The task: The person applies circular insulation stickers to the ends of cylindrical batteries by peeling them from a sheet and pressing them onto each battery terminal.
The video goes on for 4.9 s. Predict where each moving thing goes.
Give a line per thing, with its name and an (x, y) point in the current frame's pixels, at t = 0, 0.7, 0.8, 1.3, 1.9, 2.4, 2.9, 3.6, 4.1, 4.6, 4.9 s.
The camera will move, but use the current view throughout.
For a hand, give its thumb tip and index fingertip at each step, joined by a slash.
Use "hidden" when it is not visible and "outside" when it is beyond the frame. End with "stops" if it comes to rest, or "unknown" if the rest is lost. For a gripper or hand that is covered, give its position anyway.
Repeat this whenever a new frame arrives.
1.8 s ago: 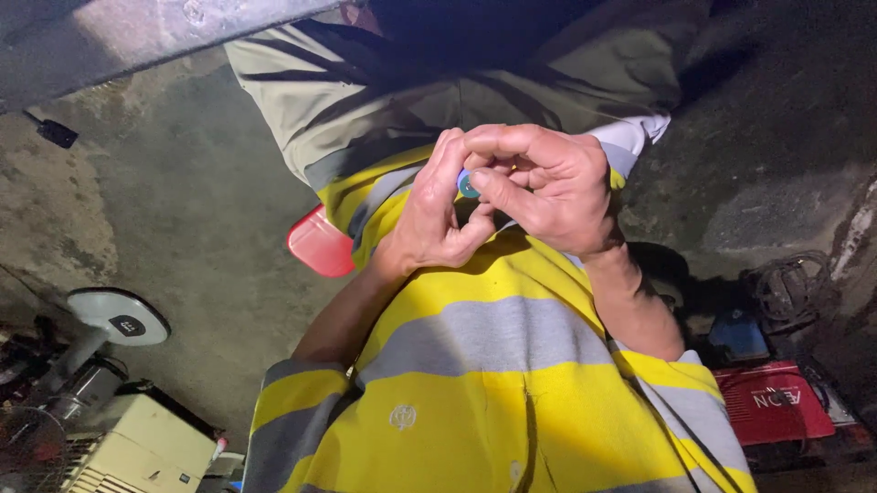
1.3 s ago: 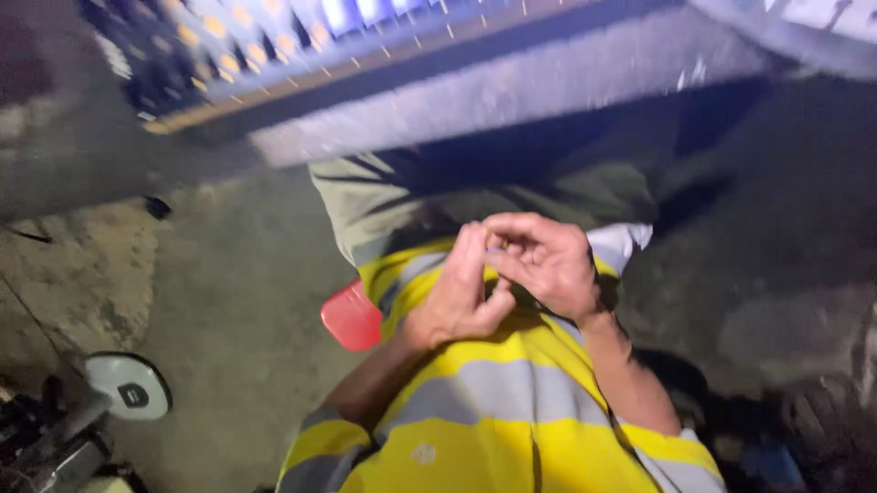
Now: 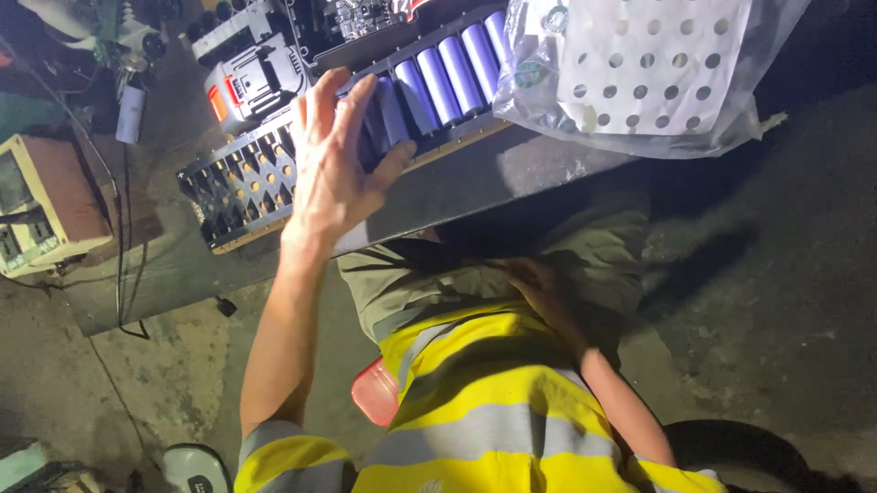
purple cylindrical battery: (417, 97) (417, 97) (417, 97) (417, 97) (414, 108) (368, 137) outside outside outside (503, 30) (492, 224)
white sheet of green ring stickers: (660, 48) (660, 48) (660, 48) (660, 48) (660, 48) (660, 48) outside outside outside (678, 36) (678, 36)
green ring insulation sticker: hidden hidden hidden hidden outside outside outside outside outside outside (674, 168)
left hand: (409, 143)/(372, 77) (409, 156)/(376, 55) (419, 135)/(367, 49) (433, 133)/(413, 48) (442, 136)/(429, 111) (361, 163)/(363, 89) outside outside outside (573, 6)/outside (498, 233)/(507, 224)
right hand: (507, 277)/(504, 264) (505, 279)/(500, 262) (506, 278)/(503, 261) (510, 271)/(510, 256) (526, 267)/(521, 255) (580, 231)/(580, 218) outside outside outside (807, 12)/outside (699, 239)/(696, 171)

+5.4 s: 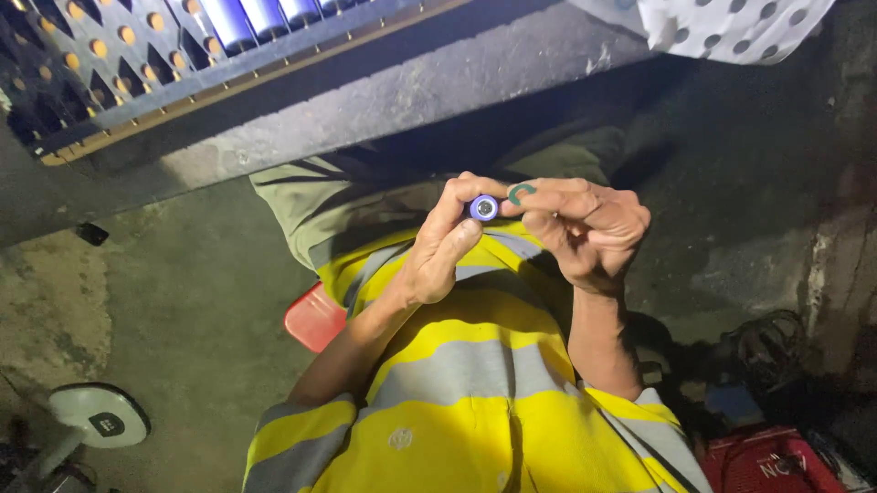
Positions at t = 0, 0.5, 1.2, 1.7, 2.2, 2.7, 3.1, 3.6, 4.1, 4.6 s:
purple cylindrical battery: (482, 210) (476, 219) (475, 220) (478, 226) (471, 223) (465, 221) (462, 221) (460, 222) (455, 221) (450, 228)
green ring insulation sticker: (521, 193) (492, 219) (488, 226) (492, 231) (479, 231) (473, 226) (470, 227) (467, 227) (461, 225) (453, 233)
left hand: (471, 219)/(503, 186) (470, 233)/(481, 202) (470, 238)/(478, 204) (476, 245)/(483, 212) (469, 241)/(478, 209) (467, 242)/(476, 210) (466, 242)/(474, 209) (466, 242)/(471, 210) (460, 236)/(467, 211) (449, 239)/(458, 220)
right hand: (522, 216)/(526, 206) (497, 215)/(506, 209) (489, 219)/(494, 219) (504, 224)/(501, 225) (488, 224)/(489, 223) (481, 217)/(483, 218) (478, 217)/(481, 217) (476, 220)/(480, 217) (471, 221)/(474, 213) (479, 224)/(475, 188)

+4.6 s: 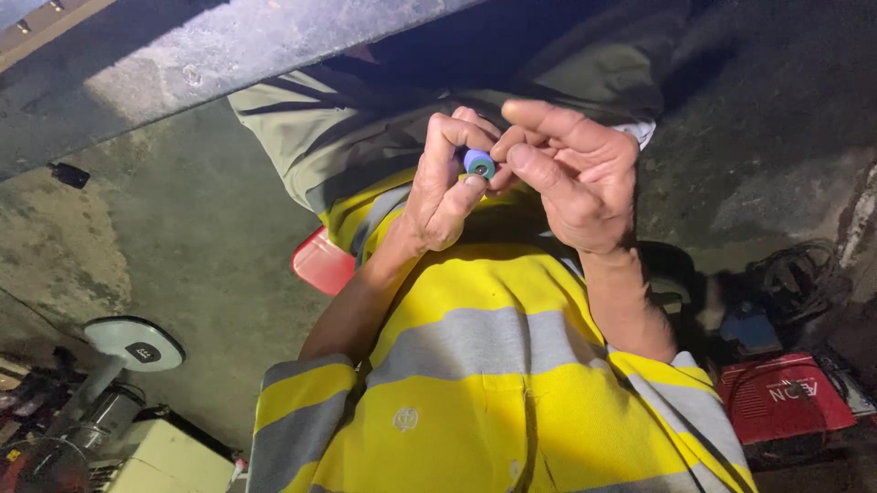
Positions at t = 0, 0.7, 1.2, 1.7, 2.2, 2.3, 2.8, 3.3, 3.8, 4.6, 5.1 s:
purple cylindrical battery: (477, 163) (473, 171) (477, 175) (474, 176) (459, 176) (455, 174) (458, 180) (450, 171) outside hidden hidden
green ring insulation sticker: (481, 170) (476, 174) (480, 178) (478, 176) (468, 178) (466, 178) (455, 180) (451, 167) hidden hidden hidden
left hand: (477, 178)/(487, 152) (475, 187)/(491, 156) (483, 189)/(488, 161) (474, 186)/(485, 162) (461, 180)/(478, 179) (457, 179)/(478, 181) (450, 186)/(486, 180) (425, 136)/(475, 164) outside unknown
right hand: (513, 156)/(509, 108) (489, 167)/(495, 153) (486, 176)/(497, 153) (502, 143)/(491, 136) (489, 164)/(472, 158) (487, 165)/(470, 160) (489, 162)/(470, 154) (468, 191)/(473, 142) (447, 188)/(456, 144) (477, 133)/(476, 119) (471, 113)/(474, 98)

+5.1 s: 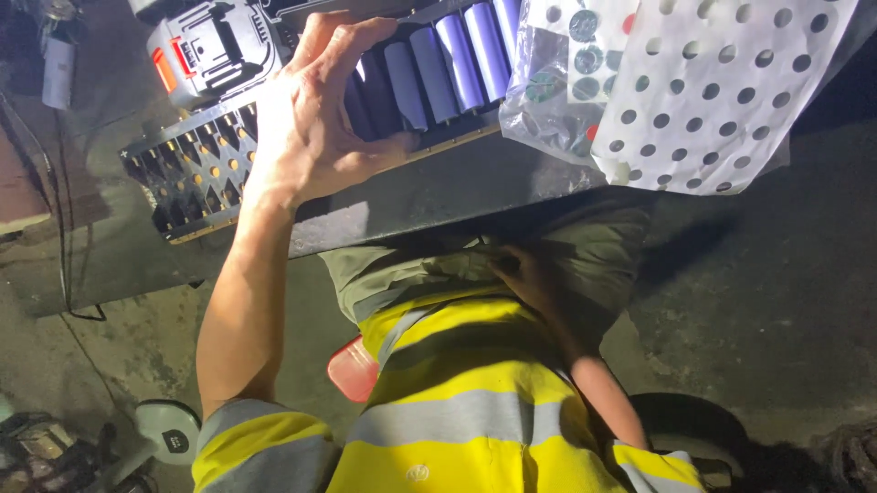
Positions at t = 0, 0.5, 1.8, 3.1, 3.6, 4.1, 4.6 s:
purple cylindrical battery: (460, 63) (460, 63) (415, 79) outside (566, 9) (560, 22) (563, 21)
white sheet of green ring stickers: (713, 79) (713, 79) (713, 79) (744, 28) (690, 55) (675, 34) (654, 60)
green ring insulation sticker: hidden hidden outside outside outside (680, 18) (690, 8)
left hand: (411, 138)/(390, 28) (421, 124)/(385, 20) (390, 100)/(425, 62) (716, 10)/(644, 3) (627, 42)/(627, 46) (626, 33)/(628, 31) (620, 49)/(576, 49)
right hand: (488, 264)/(492, 253) (486, 262)/(488, 252) (487, 257)/(489, 239) (556, 260)/(553, 251) (727, 139)/(783, 103) (636, 57)/(686, 11) (702, 30)/(692, 26)

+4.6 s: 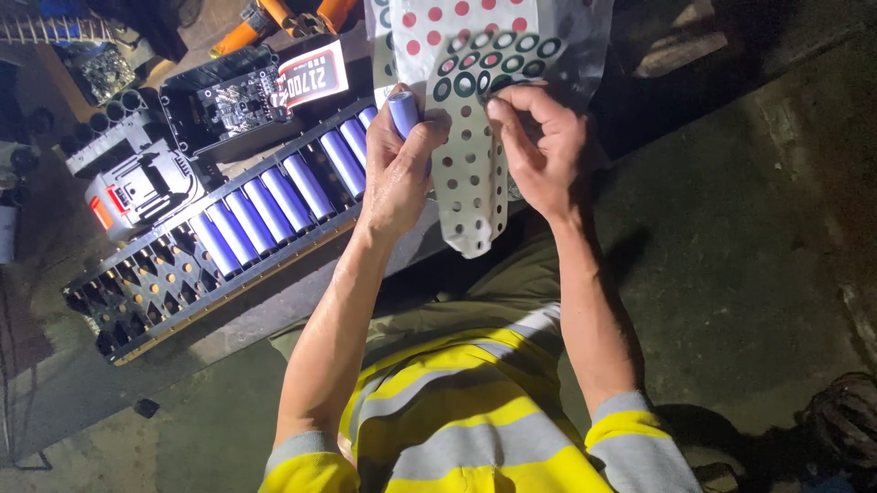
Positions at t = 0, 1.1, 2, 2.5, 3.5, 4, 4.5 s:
purple cylindrical battery: (406, 116) (432, 323) (432, 348) (434, 355) (434, 356) (432, 356) (425, 355)
green ring insulation sticker: (489, 93) (496, 326) (439, 345) (440, 356) (437, 358) (433, 357) (423, 357)
left hand: (442, 129)/(411, 134) (436, 333)/(445, 309) (428, 360)/(431, 334) (434, 370)/(438, 342) (438, 372)/(439, 344) (435, 373)/(438, 343) (421, 368)/(432, 341)
right hand: (498, 106)/(491, 105) (501, 351)/(504, 322) (442, 344)/(446, 339) (441, 355)/(446, 351) (438, 351)/(444, 348) (434, 352)/(440, 347) (431, 351)/(431, 347)

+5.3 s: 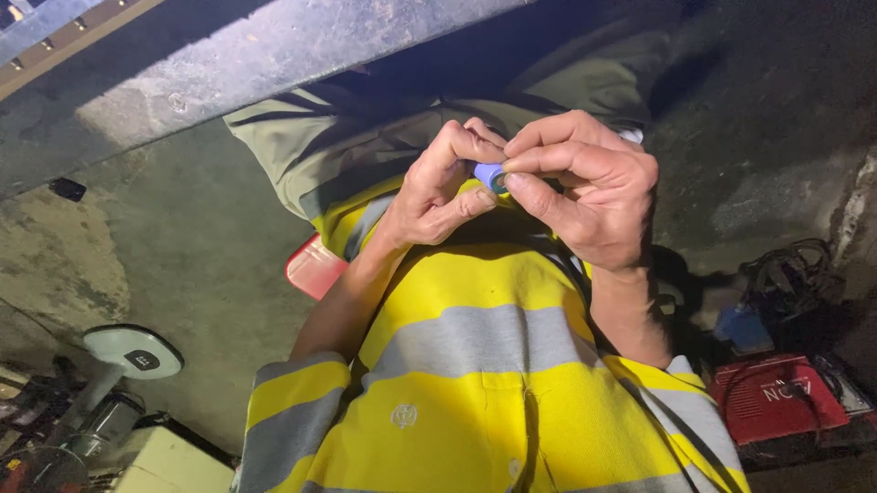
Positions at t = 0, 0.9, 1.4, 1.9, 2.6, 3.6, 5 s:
purple cylindrical battery: (491, 177) (488, 174) (479, 173) (474, 186) (464, 186) (461, 194) (440, 186)
green ring insulation sticker: (500, 182) (498, 178) (485, 175) (479, 190) (466, 189) (465, 199) hidden
left hand: (485, 201)/(502, 158) (488, 195)/(502, 160) (470, 188)/(492, 151) (474, 198)/(488, 170) (472, 202)/(485, 181) (480, 214)/(477, 188) (455, 188)/(469, 198)
right hand: (505, 172)/(511, 165) (500, 172)/(508, 159) (490, 195)/(493, 159) (481, 201)/(485, 172) (480, 194)/(486, 184) (479, 185)/(483, 190) (474, 192)/(472, 200)

